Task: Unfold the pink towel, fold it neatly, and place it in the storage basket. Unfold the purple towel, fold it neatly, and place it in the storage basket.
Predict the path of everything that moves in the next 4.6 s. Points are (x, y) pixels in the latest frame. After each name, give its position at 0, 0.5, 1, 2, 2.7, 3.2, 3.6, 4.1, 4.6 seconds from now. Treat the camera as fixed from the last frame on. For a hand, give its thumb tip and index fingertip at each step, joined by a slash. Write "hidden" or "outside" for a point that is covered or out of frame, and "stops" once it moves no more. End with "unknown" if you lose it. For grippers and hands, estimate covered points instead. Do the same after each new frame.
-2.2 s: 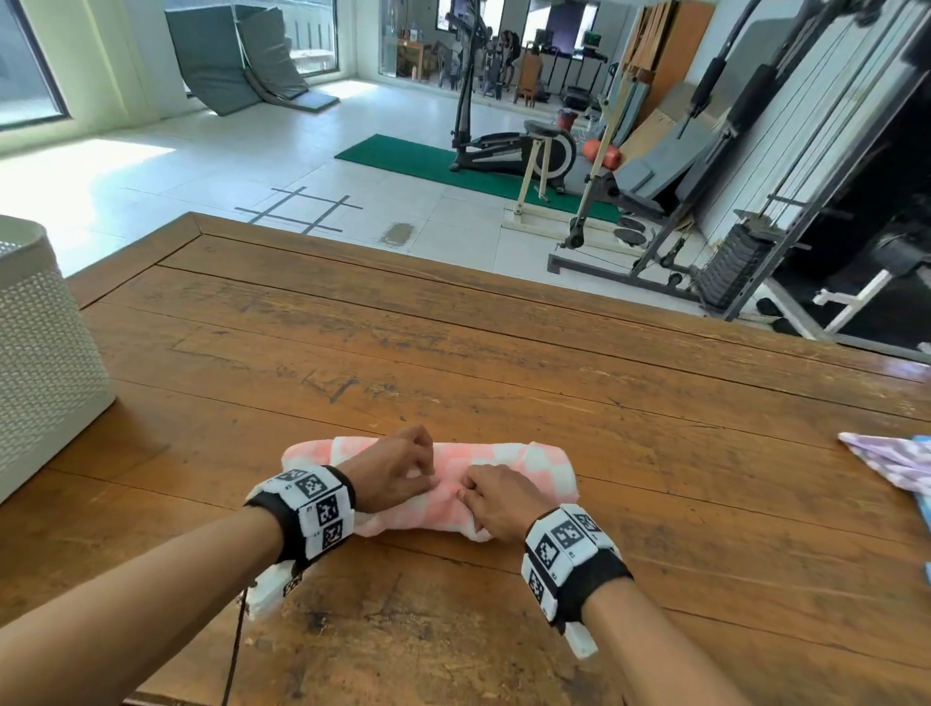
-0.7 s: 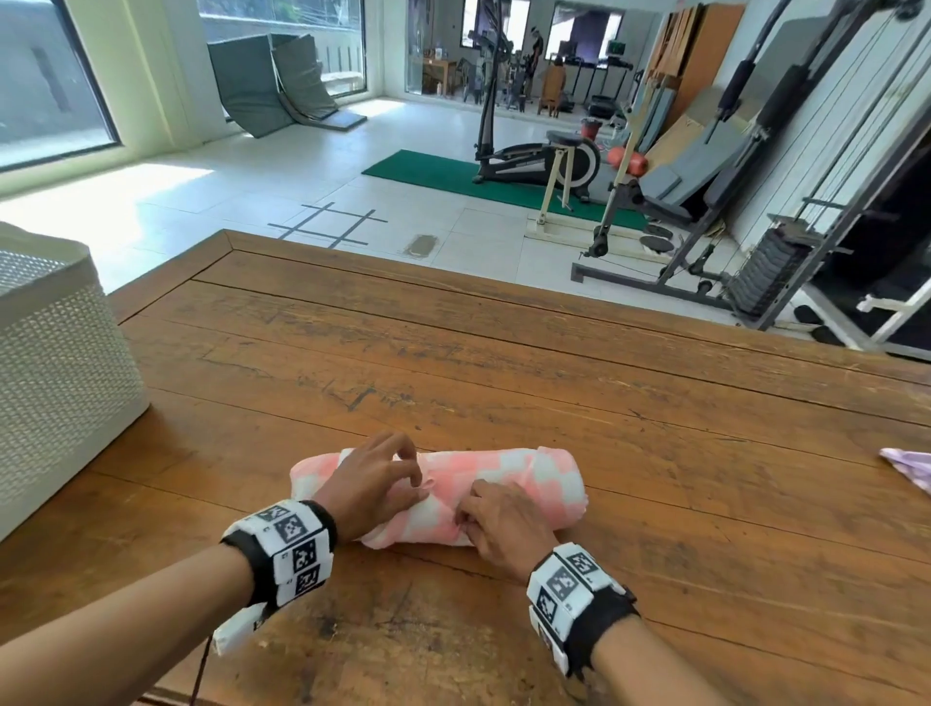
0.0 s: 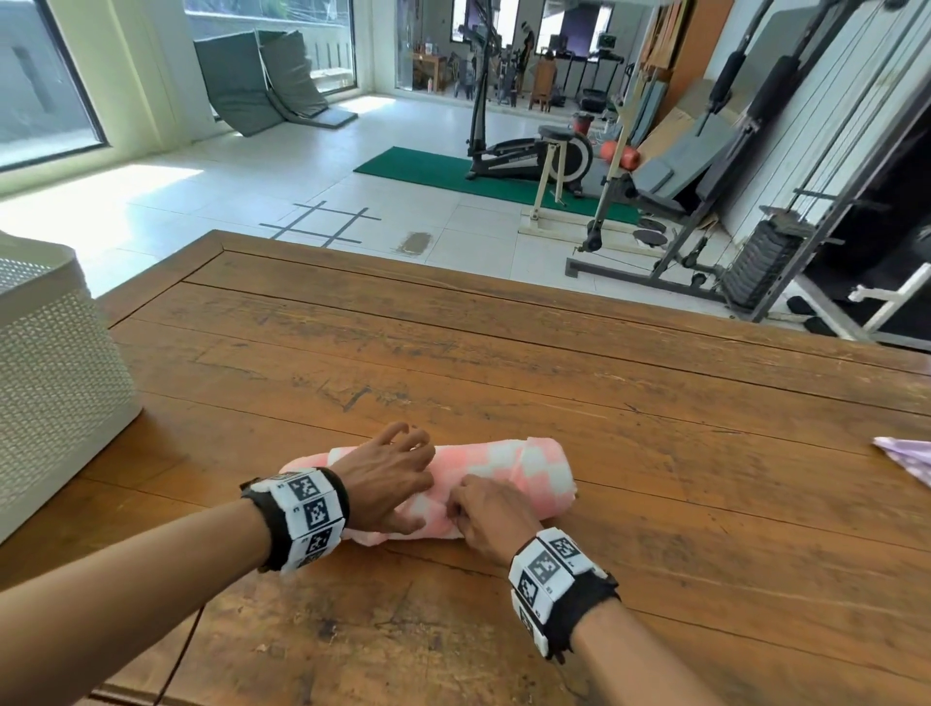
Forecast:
pink and white checked towel: (439, 488) (416, 481) (408, 503) outside outside outside outside hidden hidden
left hand: (414, 524)/(393, 500) (405, 495)/(409, 476) (320, 477)/(275, 471) outside outside outside outside (837, 613)/(826, 495) outside
right hand: (454, 507)/(447, 507) (479, 461)/(477, 448) (492, 474)/(525, 448) outside outside outside outside (856, 647)/(834, 531) outside

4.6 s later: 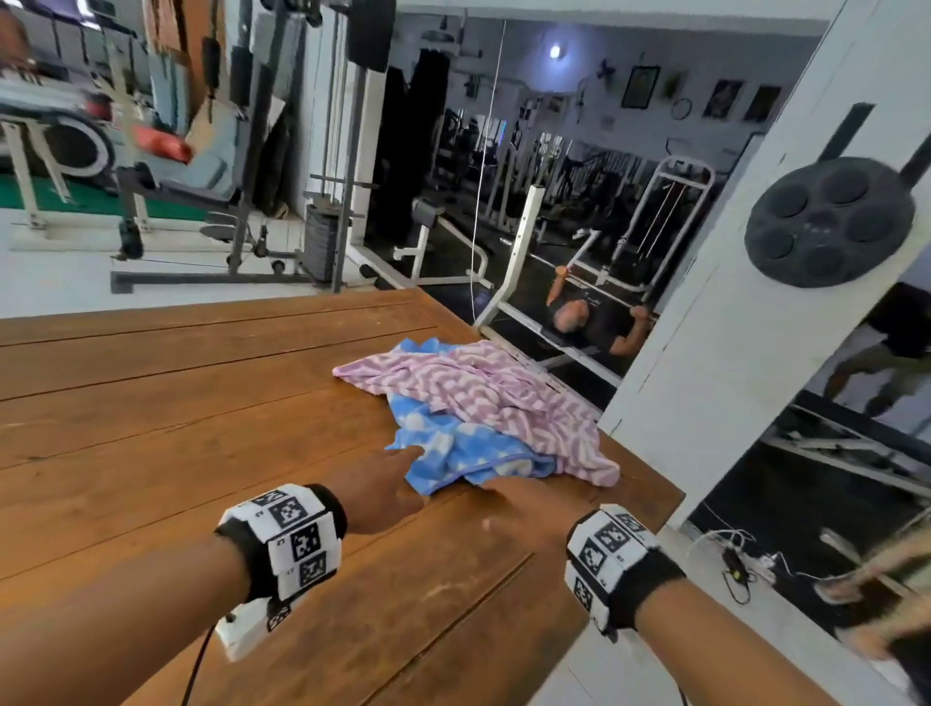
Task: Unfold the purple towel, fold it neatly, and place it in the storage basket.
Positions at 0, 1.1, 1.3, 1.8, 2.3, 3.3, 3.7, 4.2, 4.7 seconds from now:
purple and white zigzag towel: (487, 396) (558, 369) (539, 338) (500, 330) (484, 362) (516, 329) (528, 363) (548, 365) (551, 341)
left hand: (426, 495)/(420, 441) (482, 332)/(474, 335) (481, 236)/(472, 251) (482, 147)/(490, 147) (457, 156)/(458, 157) (442, 144)/(425, 148) (460, 194)/(454, 209) (536, 261)/(500, 274) (455, 184)/(453, 195)
right hand: (483, 516)/(484, 477) (579, 245)/(575, 260) (578, 215)/(572, 233) (507, 202)/(510, 207) (464, 260)/(474, 252) (575, 161)/(556, 173) (500, 244)/(493, 232) (565, 219)/(563, 237) (630, 217)/(632, 234)

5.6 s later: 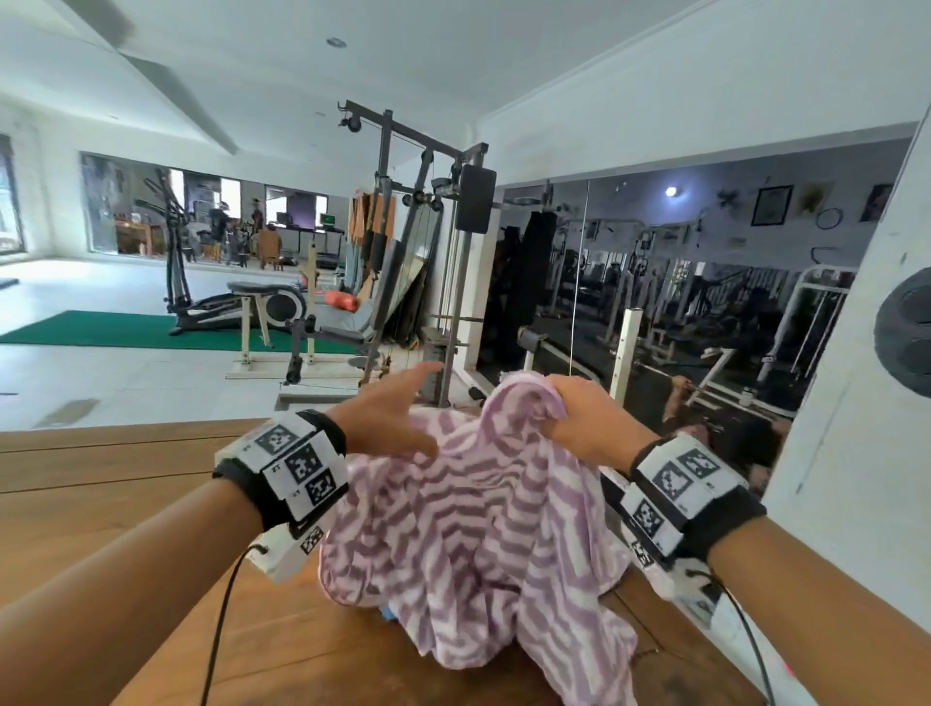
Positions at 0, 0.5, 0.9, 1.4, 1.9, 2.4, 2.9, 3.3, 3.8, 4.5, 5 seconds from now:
purple and white zigzag towel: (487, 531) (414, 583) (382, 594) (329, 615) (325, 640) (381, 643) (455, 616) (478, 629) (437, 628) (435, 620) (434, 639)
left hand: (438, 445)/(443, 372) (355, 479)/(363, 428) (300, 433)/(309, 448) (279, 455)/(282, 461) (308, 466)/(304, 504) (415, 548)/(434, 515) (443, 500)/(457, 505) outside/(427, 616) outside outside outside
right hand: (530, 417)/(533, 413) (456, 460)/(459, 471) (425, 498)/(444, 499) (439, 506)/(441, 525) (413, 563)/(420, 555) (410, 506)/(410, 510) (569, 498)/(535, 502) (527, 624)/(548, 632) outside outside/(452, 683) outside

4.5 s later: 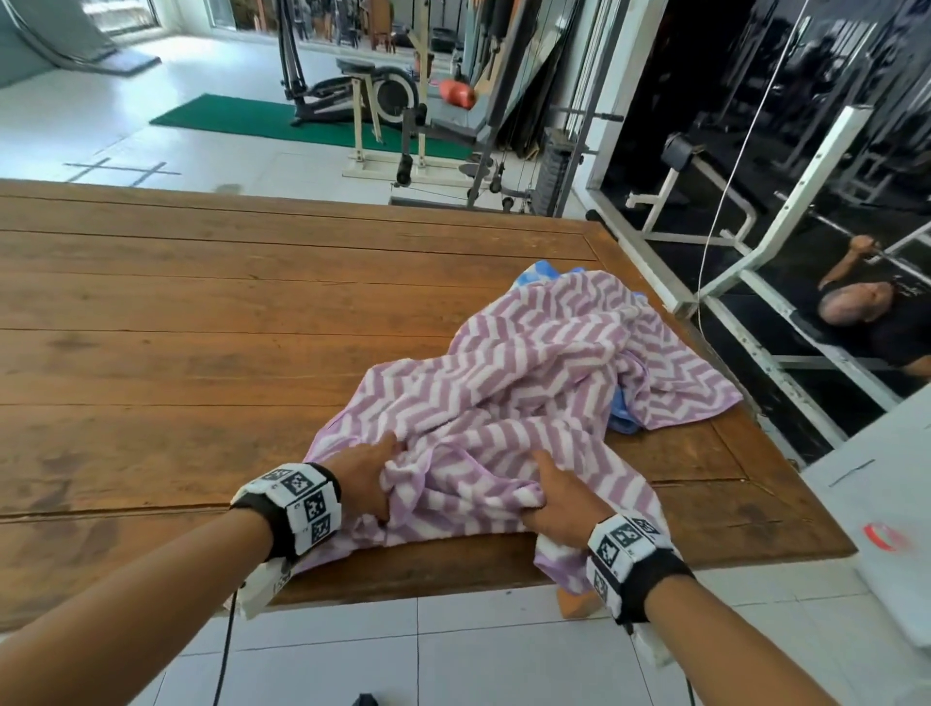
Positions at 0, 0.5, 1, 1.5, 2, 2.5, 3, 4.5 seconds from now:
purple and white zigzag towel: (516, 400) (513, 414) (498, 427) (509, 432) (479, 452) (463, 455) (450, 465) outside
left hand: (392, 512)/(400, 453) (396, 554)/(392, 514) (360, 601)/(358, 549) (387, 590)/(388, 537) (324, 574)/(346, 529) (327, 577)/(342, 540) (269, 625)/(273, 572) unknown
right hand: (520, 510)/(524, 452) (519, 533)/(525, 509) (498, 542)/(499, 525) (509, 581)/(523, 547) (446, 622)/(467, 576) (472, 601)/(478, 586) (431, 607)/(446, 551) outside

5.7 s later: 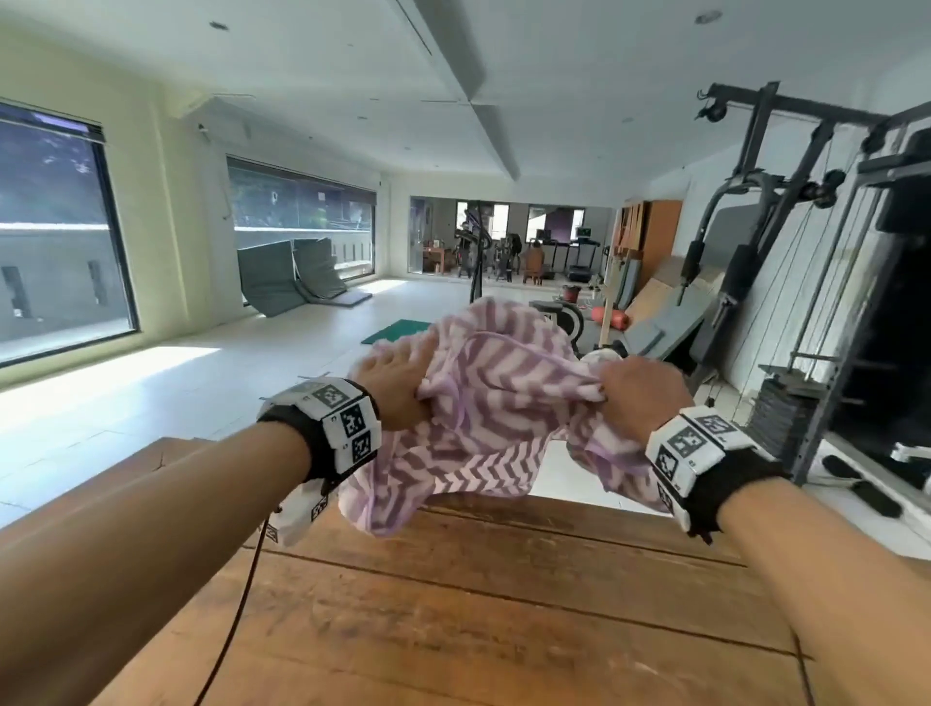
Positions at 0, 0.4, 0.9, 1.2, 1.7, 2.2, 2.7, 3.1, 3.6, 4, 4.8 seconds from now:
purple and white zigzag towel: (487, 408) (477, 573) outside outside outside outside outside outside outside outside outside
left hand: (432, 406)/(432, 338) (351, 589)/(353, 574) outside outside outside outside outside outside outside outside unknown
right hand: (600, 386)/(601, 376) (604, 570)/(629, 557) outside outside outside outside outside outside outside unknown

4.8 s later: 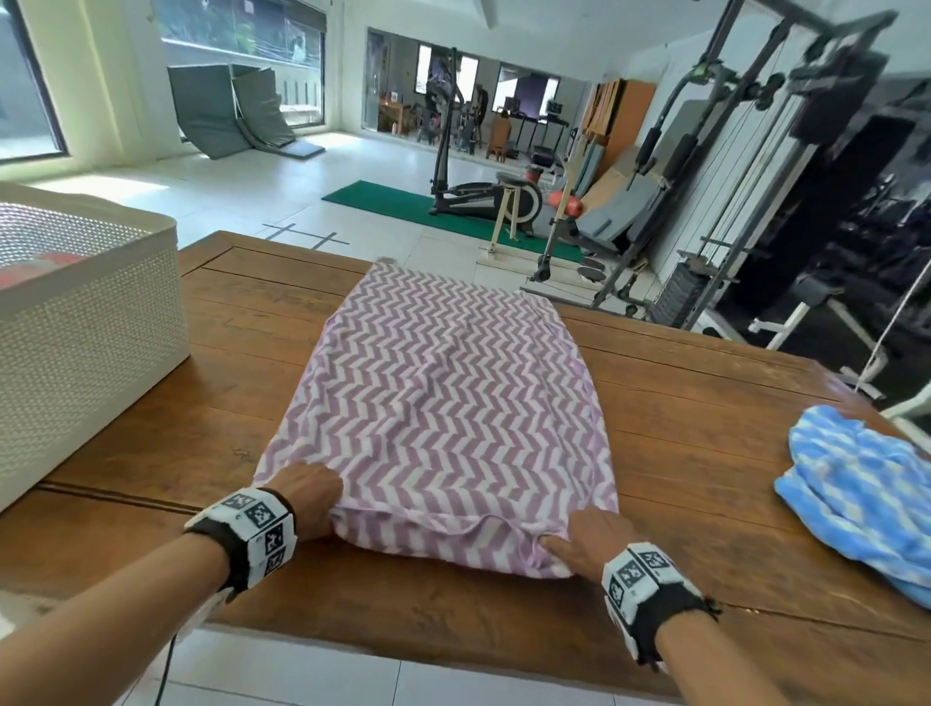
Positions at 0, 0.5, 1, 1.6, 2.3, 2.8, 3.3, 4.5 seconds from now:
purple and white zigzag towel: (448, 408) (441, 458) (436, 463) (431, 461) (429, 418) (423, 431) (402, 448) (432, 356)
left hand: (338, 510)/(335, 487) (311, 612)/(327, 576) (297, 604)/(305, 575) (300, 598)/(288, 586) (376, 421)/(381, 401) (370, 476)/(363, 468) (348, 476)/(360, 460) (492, 376)/(483, 346)
right hand: (542, 532)/(574, 527) (552, 633)/(540, 599) (516, 618)/(534, 584) (530, 629)/(548, 656) (513, 436)/(520, 437) (495, 517)/(495, 474) (490, 497)/(513, 491) (532, 343)/(534, 348)

